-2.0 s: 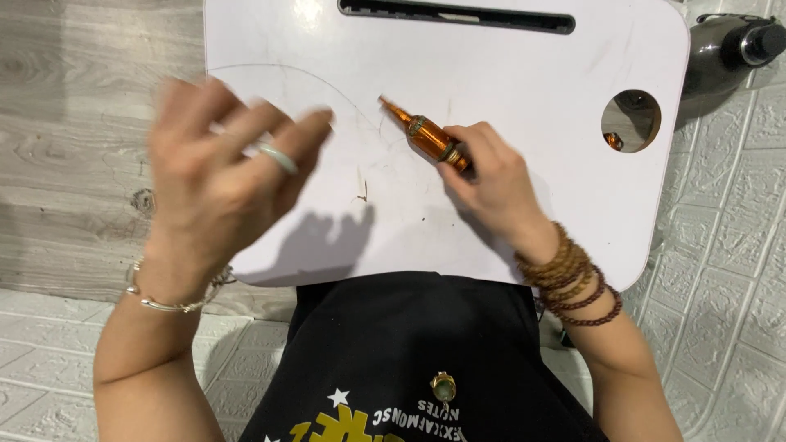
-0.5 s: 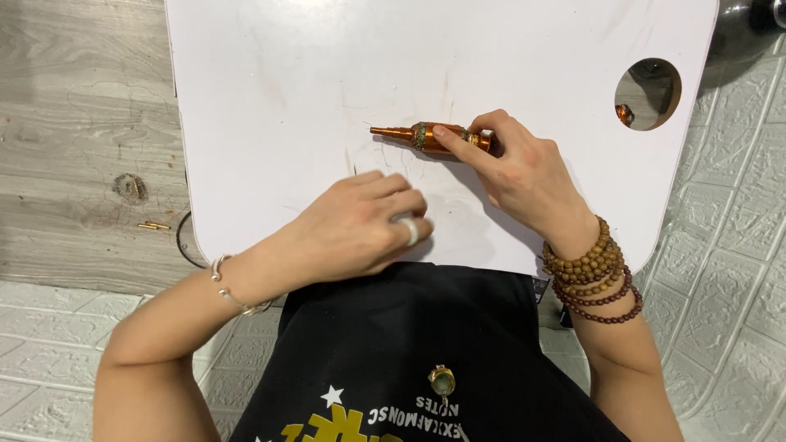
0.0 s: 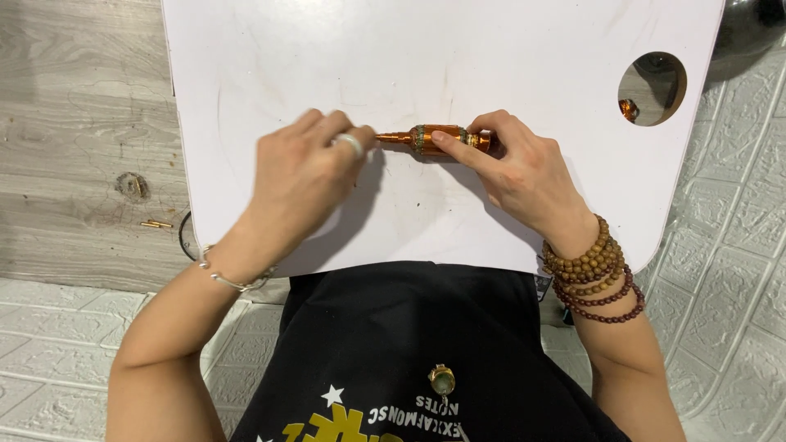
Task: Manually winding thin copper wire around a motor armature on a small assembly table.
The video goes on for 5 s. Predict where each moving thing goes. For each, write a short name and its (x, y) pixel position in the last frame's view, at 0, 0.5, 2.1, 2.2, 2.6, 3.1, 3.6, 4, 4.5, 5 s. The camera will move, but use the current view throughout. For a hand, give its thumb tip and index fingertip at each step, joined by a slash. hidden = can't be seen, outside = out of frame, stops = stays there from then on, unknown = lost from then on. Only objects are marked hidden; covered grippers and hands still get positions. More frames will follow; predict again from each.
thin copper wire: (352, 139) (328, 127) hidden (270, 100) (267, 85) (263, 101) (271, 106) (274, 94) (269, 92) (275, 88)
left hand: (370, 142)/(363, 143) (236, 128)/(218, 113) unknown
right hand: (485, 142)/(439, 131) (487, 145)/(441, 127) (478, 147)/(446, 127) (479, 147)/(445, 124) (470, 152)/(445, 125) (472, 149)/(443, 129) (472, 151)/(442, 133) (471, 149)/(443, 130) (469, 148)/(458, 122) (467, 149)/(463, 131)

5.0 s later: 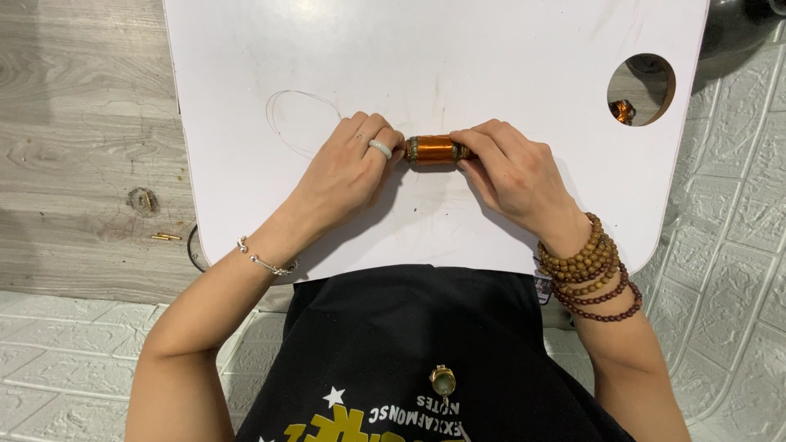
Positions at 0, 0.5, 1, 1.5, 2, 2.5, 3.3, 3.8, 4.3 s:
thin copper wire: (274, 103) (280, 101) (292, 32) (258, 111) (260, 117) (261, 124) (269, 134) (280, 139) (387, 154)
left hand: (397, 148)/(393, 149) (400, 152)/(396, 152) (389, 147)/(391, 151) (393, 145)/(392, 150) (394, 145)/(395, 150) (391, 146)/(396, 152) (392, 147)/(396, 151) (393, 146)/(400, 150) (362, 140)/(377, 136)
right hand: (460, 155)/(455, 138) (461, 156)/(455, 140) (462, 157)/(455, 138) (462, 157)/(455, 139) (461, 158)/(454, 139) (462, 157)/(454, 138) (459, 157)/(453, 138) (457, 161)/(459, 143) (469, 152)/(472, 153)

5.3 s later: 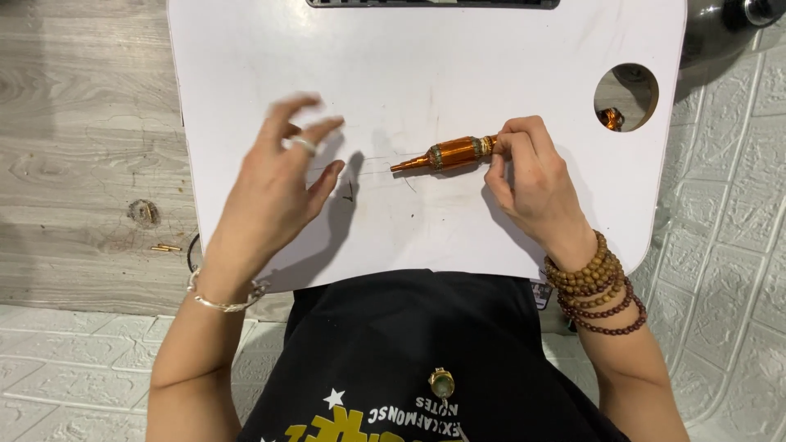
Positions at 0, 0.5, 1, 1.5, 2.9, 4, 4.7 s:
copper-wound motor armature: (456, 152) (458, 152) (458, 152) (493, 142) (444, 137) (449, 151) (446, 152)
thin copper wire: (375, 157) (407, 122) (570, 152) (593, 145) (548, 78) (562, 113) (543, 102)
left hand: (345, 169)/(342, 143) (371, 140)/(366, 140) (406, 160)/(400, 158) (417, 148)/(422, 144) (432, 173)/(425, 122) (440, 177)/(448, 131) (430, 159)/(450, 131)
right hand: (501, 153)/(500, 148) (560, 146)/(562, 141) (649, 152)/(648, 152) (684, 162)/(679, 165) (565, 151)/(584, 110) (473, 160)/(480, 168) (474, 166)/(487, 189)

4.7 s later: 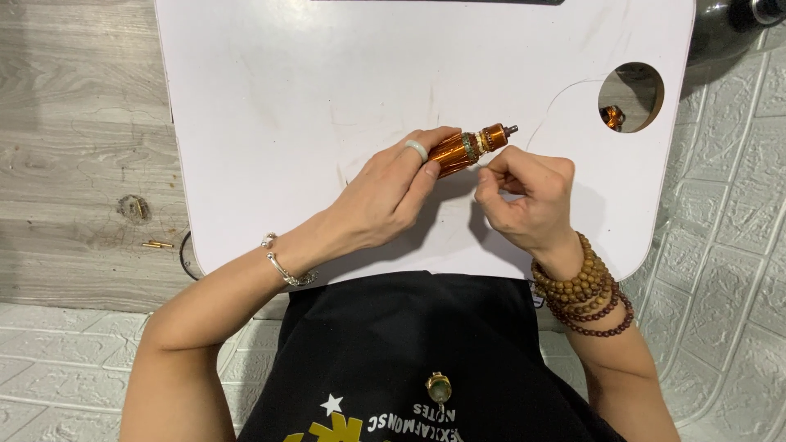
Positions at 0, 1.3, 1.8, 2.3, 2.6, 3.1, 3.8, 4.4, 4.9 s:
copper-wound motor armature: (452, 153) (453, 156) (464, 159) (459, 170) (452, 161) (436, 140) (429, 138) (431, 141) (416, 128)
thin copper wire: (553, 101) (569, 99) (574, 92) (587, 71) (582, 90) (447, 163) (437, 174) (435, 171) (434, 168)
left hand: (435, 160)/(455, 131) (423, 160)/(455, 154) (440, 171)/(473, 148) (435, 179)/(471, 132) (429, 176)/(464, 128) (412, 158)/(439, 97) (414, 156)/(436, 94) (429, 169)/(438, 97) (416, 148)/(425, 82)
right hand: (479, 167)/(492, 191) (489, 144)/(499, 168) (497, 128)/(515, 149) (489, 133)/(506, 156) (490, 158)/(505, 178) (443, 200)/(425, 180) (443, 199)/(424, 196) (431, 198)/(417, 205) (451, 210)/(431, 184)

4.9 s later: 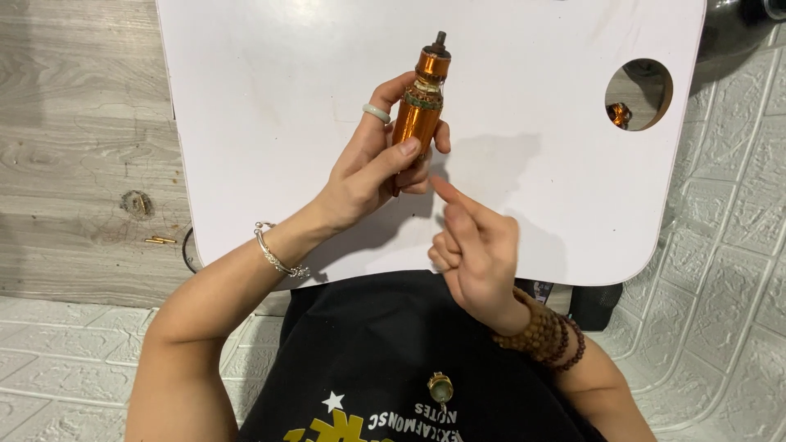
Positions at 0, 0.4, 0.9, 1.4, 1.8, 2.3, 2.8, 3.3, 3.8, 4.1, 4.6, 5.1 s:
copper-wound motor armature: (416, 125) (410, 120) (404, 113) (400, 113) (390, 119) (376, 124) (393, 94) (385, 89) (371, 99) (340, 76) (333, 66) outside
thin copper wire: (435, 166) (413, 205) (397, 208) (404, 198) (407, 208) (408, 205) (404, 200) (395, 192) (395, 194) (392, 191) (412, 184) (424, 164)
left hand: (416, 145)/(426, 79) (403, 137)/(417, 73) (390, 115)/(412, 77) (402, 132)/(403, 56) (414, 140)/(400, 66) (422, 150)/(375, 70) (372, 98)/(409, 67) (363, 94)/(396, 49) (342, 99)/(381, 39) (307, 80)/(345, 8) (281, 73)/outside outside
right hand: (452, 209)/(432, 182) (415, 221)/(405, 251) (401, 222)/(403, 255) (410, 218)/(413, 252) (410, 218)/(412, 246) (410, 216)/(410, 244) (404, 225)/(406, 253) (395, 235)/(402, 262) (401, 237)/(406, 261) (402, 238)/(409, 263) (419, 247)/(431, 274) (439, 252)/(455, 278)

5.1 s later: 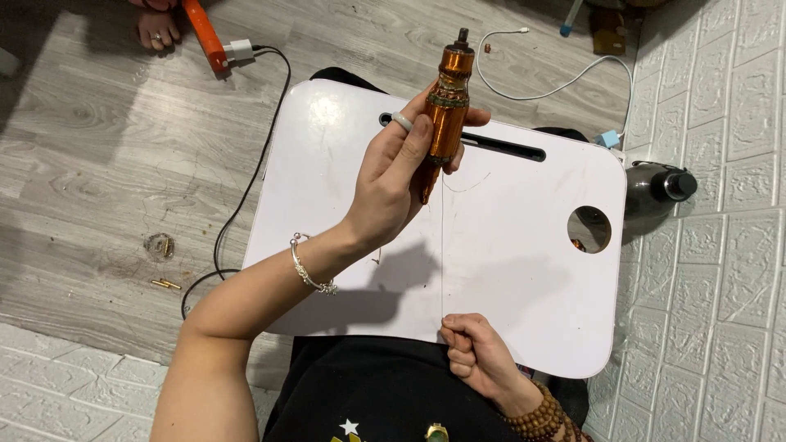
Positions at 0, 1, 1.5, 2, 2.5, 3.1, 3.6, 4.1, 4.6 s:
copper-wound motor armature: (445, 128) (469, 147) (449, 175) (424, 218) (416, 233) (423, 211) stops
thin copper wire: (442, 246) (463, 209) (455, 245) (434, 290) (439, 291) (437, 265) (439, 259) (437, 286) (435, 254)
left hand: (426, 121)/(457, 79) (457, 134)/(491, 118) (441, 165)/(455, 145) (423, 221)/(414, 202) (399, 242)/(384, 220) (433, 280)/(432, 280) (437, 282)/(438, 282) (427, 274)/(433, 269) (430, 274)/(433, 276)
right hand: (444, 319)/(457, 341) (555, 299)/(538, 313) (489, 268)/(479, 253) (501, 268)/(474, 277) (472, 268)/(463, 274) (451, 294)/(444, 295) (444, 295)/(441, 291) (467, 290)/(461, 288) (453, 294)/(451, 292)

